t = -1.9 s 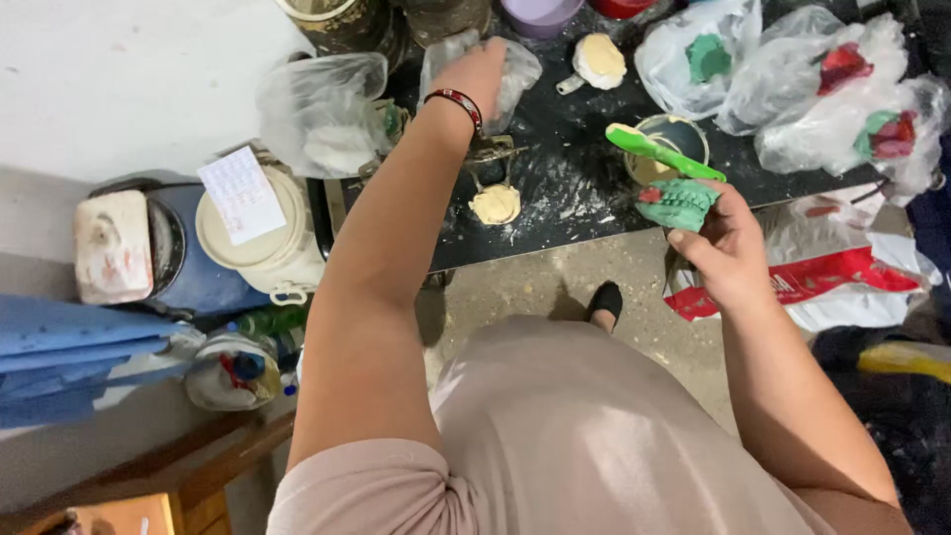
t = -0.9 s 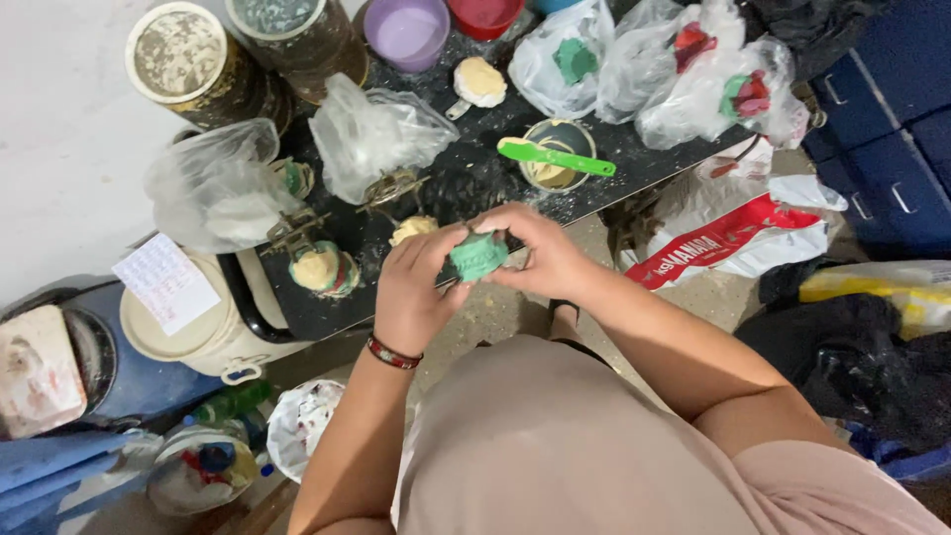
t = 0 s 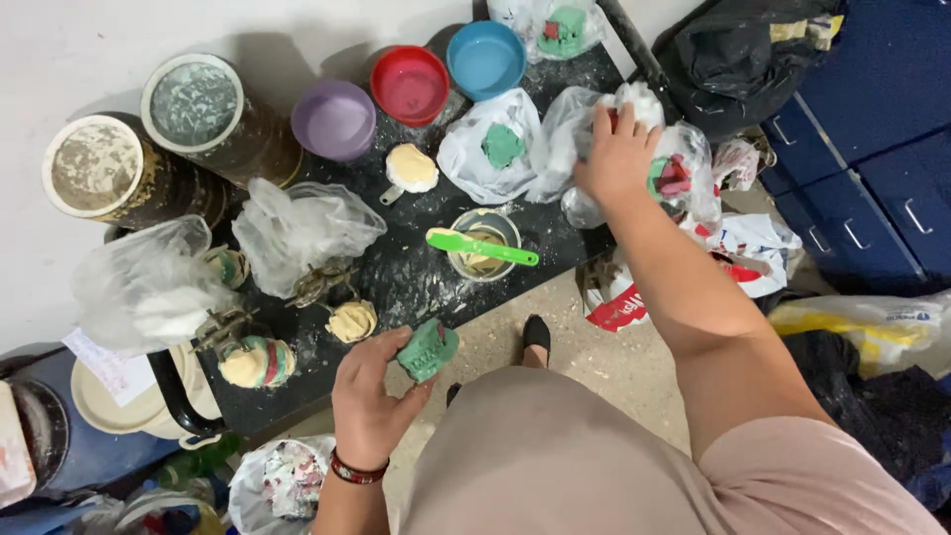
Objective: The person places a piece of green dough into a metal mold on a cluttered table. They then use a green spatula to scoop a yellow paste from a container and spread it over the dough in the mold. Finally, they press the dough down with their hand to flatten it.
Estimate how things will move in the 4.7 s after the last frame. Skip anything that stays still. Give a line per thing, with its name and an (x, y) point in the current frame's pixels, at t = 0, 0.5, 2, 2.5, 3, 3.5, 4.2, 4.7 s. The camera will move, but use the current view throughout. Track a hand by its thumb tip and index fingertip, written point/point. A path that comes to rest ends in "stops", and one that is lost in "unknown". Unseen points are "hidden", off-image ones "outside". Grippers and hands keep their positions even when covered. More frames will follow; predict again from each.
green dental model: (426, 351) (425, 342) (406, 337) (365, 367) (344, 388) (371, 416) (336, 320) (338, 322)
plastic bag with green and red dental model: (661, 175) (661, 175) (609, 116) (600, 122) (528, 233) stops
plastic bag with red dental model: (594, 131) (589, 108) (571, 70) (571, 70) hidden hidden hidden hidden
left hand: (430, 372)/(406, 336) (430, 361)/(408, 325) (414, 359)/(387, 323) (375, 384)/(338, 356) (355, 404)/(320, 378) (370, 446)/(350, 406) (332, 343)/(325, 319) (323, 347)/(328, 324)
right hand: (576, 166)/(602, 108) (584, 94)/(585, 61) (595, 183)/(563, 133) (595, 177)/(589, 139) (396, 397)/(371, 341) (394, 427)/(383, 382) (361, 328)/(338, 314) (365, 323)/(343, 314)

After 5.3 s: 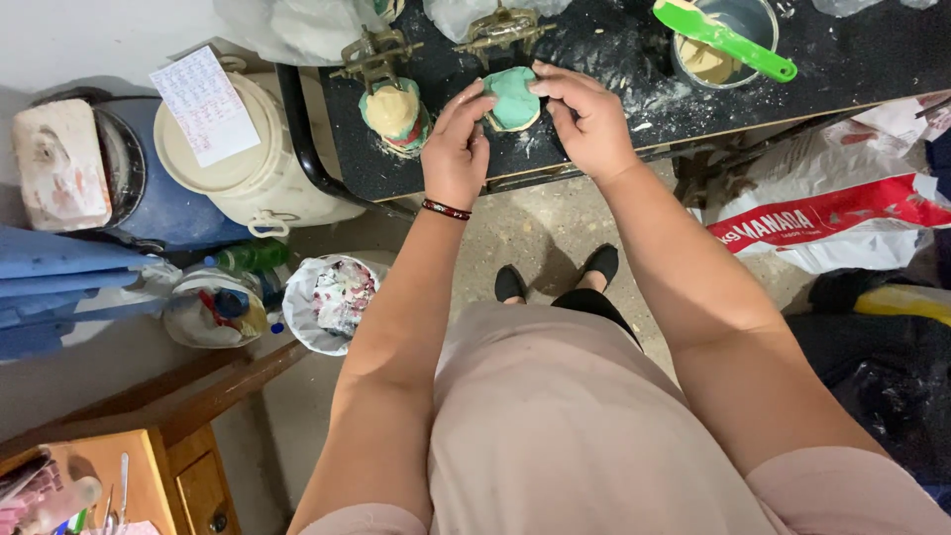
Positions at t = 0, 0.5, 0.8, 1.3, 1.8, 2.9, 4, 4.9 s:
left hand: (471, 130)/(494, 101) (473, 129)/(493, 104) (472, 128)/(490, 103) (474, 125)/(494, 105) (472, 128)/(494, 109) (468, 125)/(480, 95) (469, 117)/(468, 85) (487, 109)/(466, 86)
right hand: (554, 100)/(532, 85) (556, 101)/(534, 91) (560, 100)/(536, 90) (561, 101)/(536, 99) (563, 103)/(537, 99) (569, 53)/(535, 17) (569, 80)/(555, 61) (539, 96)/(548, 59)

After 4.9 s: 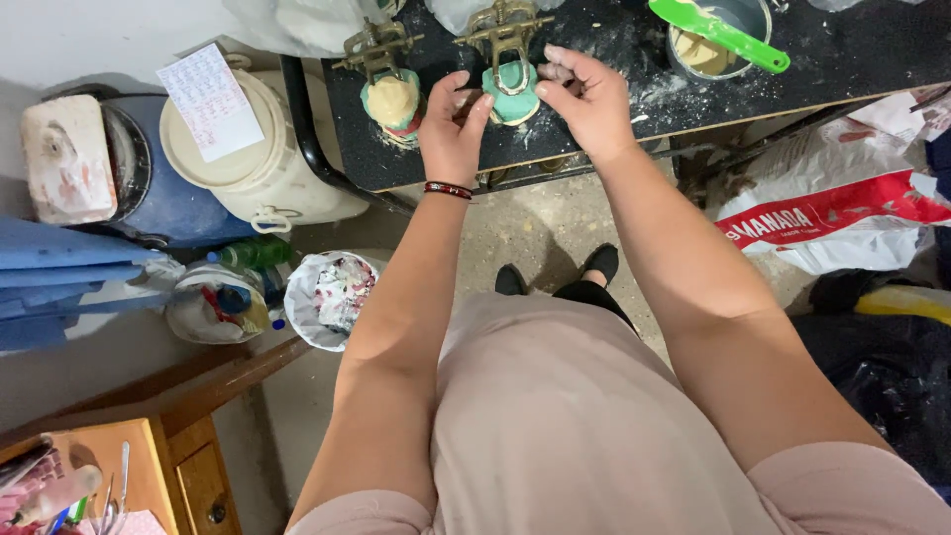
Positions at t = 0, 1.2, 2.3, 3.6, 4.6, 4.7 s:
green dental model: (511, 94) (510, 95) (512, 94) (543, 68) hidden hidden
green spatula: (719, 34) (719, 34) (719, 34) outside (509, 31) (499, 60)
mixing cup of yellow paste: (719, 33) (719, 33) (719, 33) (726, 39) (505, 116) (484, 106)
left hand: (488, 99)/(467, 76) (489, 103)/(464, 78) (488, 102)/(464, 76) (704, 63)/(667, 30) (452, 92)/(461, 54) (440, 96)/(431, 46)
right hand: (539, 86)/(547, 50) (539, 88)/(548, 50) (543, 86)/(552, 48) (785, 21)/(764, 31) outside (588, 57)/(542, 8)

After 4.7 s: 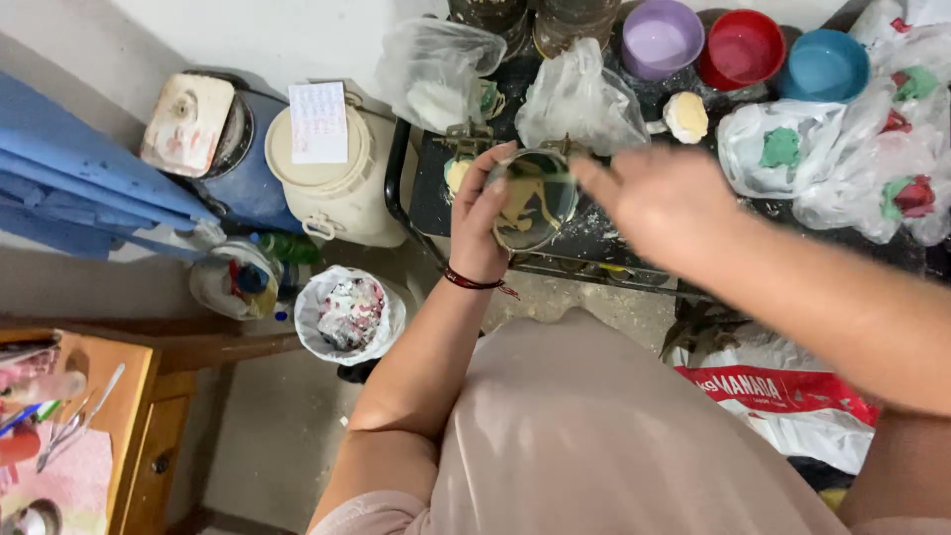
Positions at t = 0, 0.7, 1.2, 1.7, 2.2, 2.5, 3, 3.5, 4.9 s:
green spatula: (550, 177) (545, 182) (557, 171) (554, 191) (556, 199) (590, 147) (556, 211) (609, 179) (593, 193)
mixing cup of yellow paste: (530, 201) (536, 194) (542, 182) (554, 177) (555, 175) (562, 173) (546, 173) (560, 174) (491, 196)
left hand: (505, 185)/(509, 153) (506, 163)/(522, 133) (527, 163)/(538, 126) (530, 153)/(549, 118) (528, 152)/(546, 117) (550, 152)/(558, 115) (503, 156)/(532, 126) (523, 134)/(548, 124) (459, 175)/(466, 160)
right hand: (607, 195)/(587, 157) (587, 230)/(569, 190) (608, 206)/(590, 174) (604, 227)/(582, 197) (608, 227)/(589, 205) (634, 168)/(620, 142) (561, 242)/(565, 221) (622, 205)/(623, 179) (618, 213)/(606, 207)

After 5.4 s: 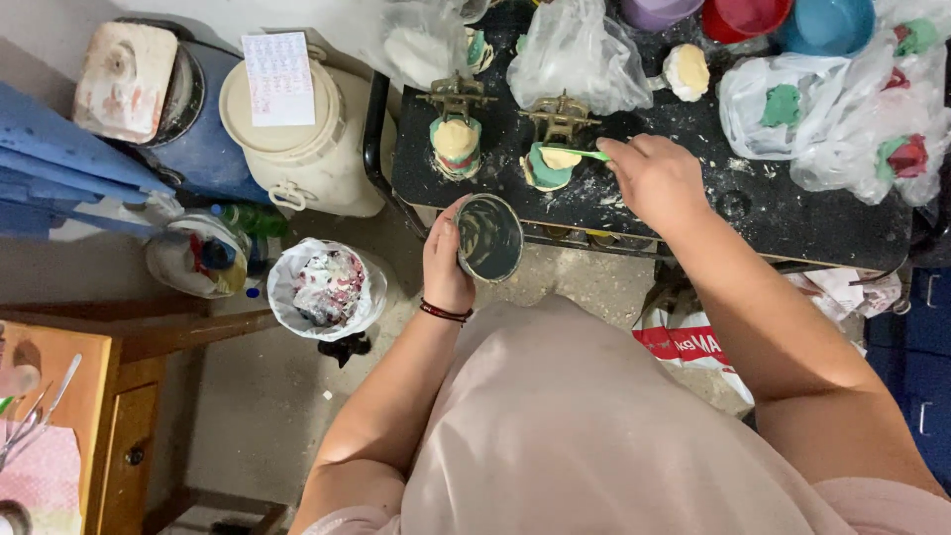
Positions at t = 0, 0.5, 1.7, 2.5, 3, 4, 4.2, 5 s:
green spatula: (585, 153) (582, 154) (580, 163) (567, 209) (582, 212) (576, 155) stops
mixing cup of yellow paste: (487, 238) (491, 243) (496, 240) (500, 211) (501, 206) (458, 175) (456, 214) (473, 226)
left hand: (449, 220)/(466, 197) (456, 227)/(473, 203) (458, 225)/(479, 202) (457, 185)/(484, 172) (476, 175)/(489, 158) (417, 159)/(425, 136) (407, 201)/(425, 185) (423, 215)/(447, 197)
right hand: (612, 159)/(604, 141) (619, 156)/(598, 142) (615, 170)/(597, 154) (602, 207)/(580, 202) (610, 219)/(605, 219) (607, 184)/(589, 180) (594, 180)/(595, 161) (611, 174)/(607, 155)

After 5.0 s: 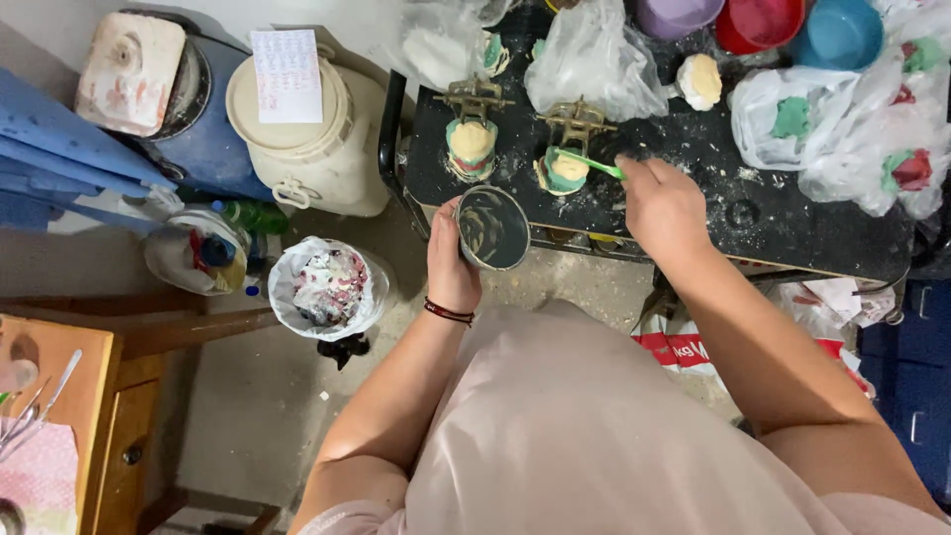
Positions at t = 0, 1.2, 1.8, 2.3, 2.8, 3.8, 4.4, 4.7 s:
green spatula: (596, 165) (539, 204) (582, 220) (615, 202) (609, 213) (613, 192) (601, 223) (611, 171)
mixing cup of yellow paste: (490, 227) (486, 228) (500, 233) (508, 239) (530, 225) (513, 222) (520, 214) (558, 208)
left hand: (441, 215)/(464, 197) (448, 203)/(466, 192) (462, 208)/(482, 195) (470, 212)/(489, 201) (497, 195)/(517, 185) (483, 192)/(497, 183) (484, 180)/(501, 171) (568, 199)/(563, 159)
right hand: (628, 179)/(624, 160) (540, 233)/(546, 206) (607, 245)/(597, 222) (638, 227)/(631, 203) (650, 226)/(638, 205) (628, 209)/(630, 194) (627, 244)/(619, 225) (643, 167)/(630, 158)

